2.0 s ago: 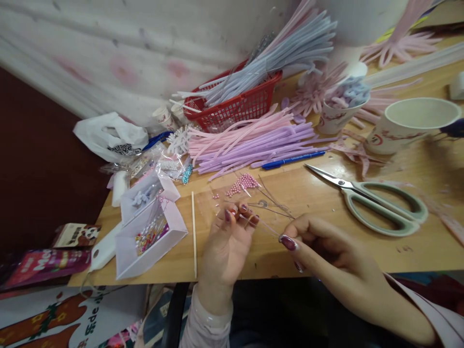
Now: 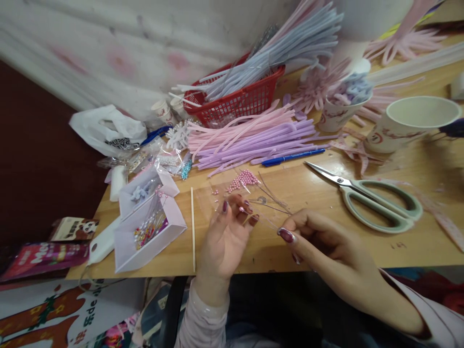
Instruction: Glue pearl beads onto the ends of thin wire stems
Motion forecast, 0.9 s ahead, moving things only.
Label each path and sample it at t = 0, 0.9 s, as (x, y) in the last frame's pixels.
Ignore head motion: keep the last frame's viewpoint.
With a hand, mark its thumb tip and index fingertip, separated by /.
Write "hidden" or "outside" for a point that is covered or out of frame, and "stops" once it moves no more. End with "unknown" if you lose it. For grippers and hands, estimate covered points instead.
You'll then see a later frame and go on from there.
left hand: (232, 202)/(235, 199) (255, 207)/(259, 207)
right hand: (282, 231)/(283, 239) (378, 203)/(370, 214)

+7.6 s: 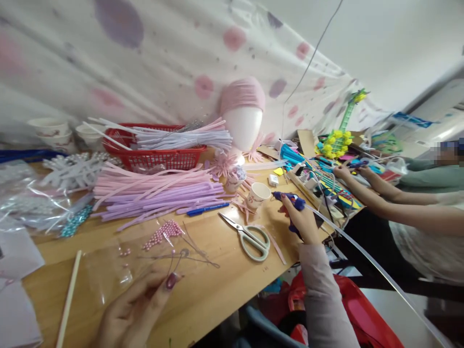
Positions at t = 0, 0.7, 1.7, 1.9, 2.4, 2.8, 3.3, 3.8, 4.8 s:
pair of thin wire stems with pearl tips: (175, 274) (149, 286) (91, 316) (99, 308) (96, 311) (99, 313) (82, 301) (67, 323) (75, 318)
clear plastic bag of pink pearl beads: (141, 247) (141, 247) (150, 230) (151, 231) (154, 230) (154, 231) (148, 234) (149, 235) (135, 242)
right hand: (282, 194)/(281, 210) (266, 244)/(275, 254) (128, 264)/(132, 253) (129, 266)/(130, 255) (129, 269)/(127, 264) (129, 270)/(131, 272) (127, 269)/(128, 269) (136, 271)/(123, 271) (126, 279)/(121, 281)

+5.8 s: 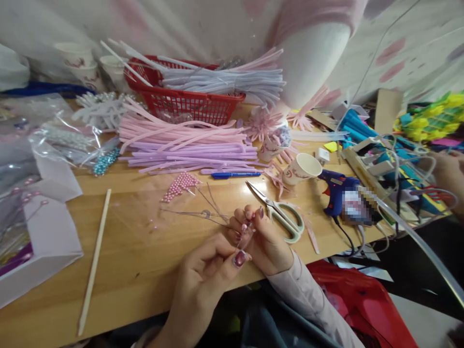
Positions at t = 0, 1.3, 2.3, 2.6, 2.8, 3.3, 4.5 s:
left hand: (243, 254)/(241, 272) (245, 258)/(233, 285) (247, 258)/(236, 283) (246, 258)/(235, 281) (246, 257)/(234, 280) (244, 256)/(232, 280) (237, 252)/(232, 272)
right hand: (257, 209)/(250, 222) (258, 214)/(259, 246) (257, 217)/(257, 247) (256, 218)/(258, 248) (256, 218)/(257, 247) (256, 220)/(259, 250) (249, 226)/(243, 231)

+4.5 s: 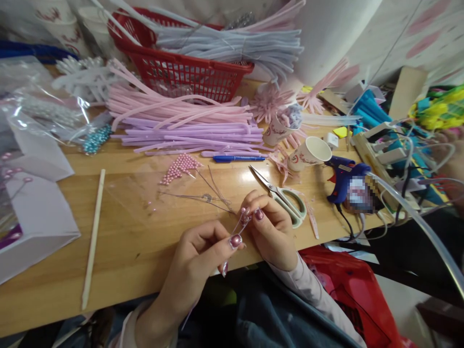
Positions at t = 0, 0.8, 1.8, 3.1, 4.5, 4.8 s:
pair of thin wire stems with pearl tips: (238, 232) (235, 227) (213, 277) hidden hidden hidden
thin bare wire stems: hidden (210, 187) (210, 187) (210, 187) (219, 189) (267, 201)
left hand: (240, 237)/(234, 255) (237, 231)/(239, 241) (215, 294)/(218, 297) unknown
right hand: (254, 211)/(247, 216) (264, 199)/(258, 213) (242, 231)/(228, 229) (238, 205)/(235, 216) (234, 200)/(232, 208) (272, 202)/(275, 212)

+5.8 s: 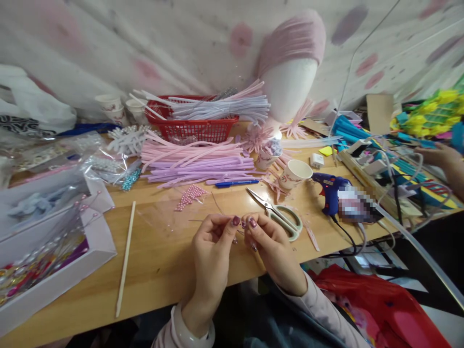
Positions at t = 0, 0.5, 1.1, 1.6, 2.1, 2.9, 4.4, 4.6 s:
thin bare wire stems: (244, 222) (236, 229) (231, 227) (232, 229) (240, 227) (255, 233) (251, 233) (251, 241)
left hand: (236, 216)/(231, 223) (234, 218)/(228, 224) (225, 218)/(222, 225) (234, 222)/(227, 223) (239, 223)/(236, 227) (256, 236)/(253, 252) (258, 248)/(251, 247) (259, 253)/(253, 252)
right hand: (249, 218)/(248, 234) (238, 231)/(237, 242) (237, 227)/(238, 237) (236, 228)/(235, 234) (244, 224)/(239, 243) (257, 217)/(249, 226) (238, 230)/(249, 243) (251, 223)/(249, 236)

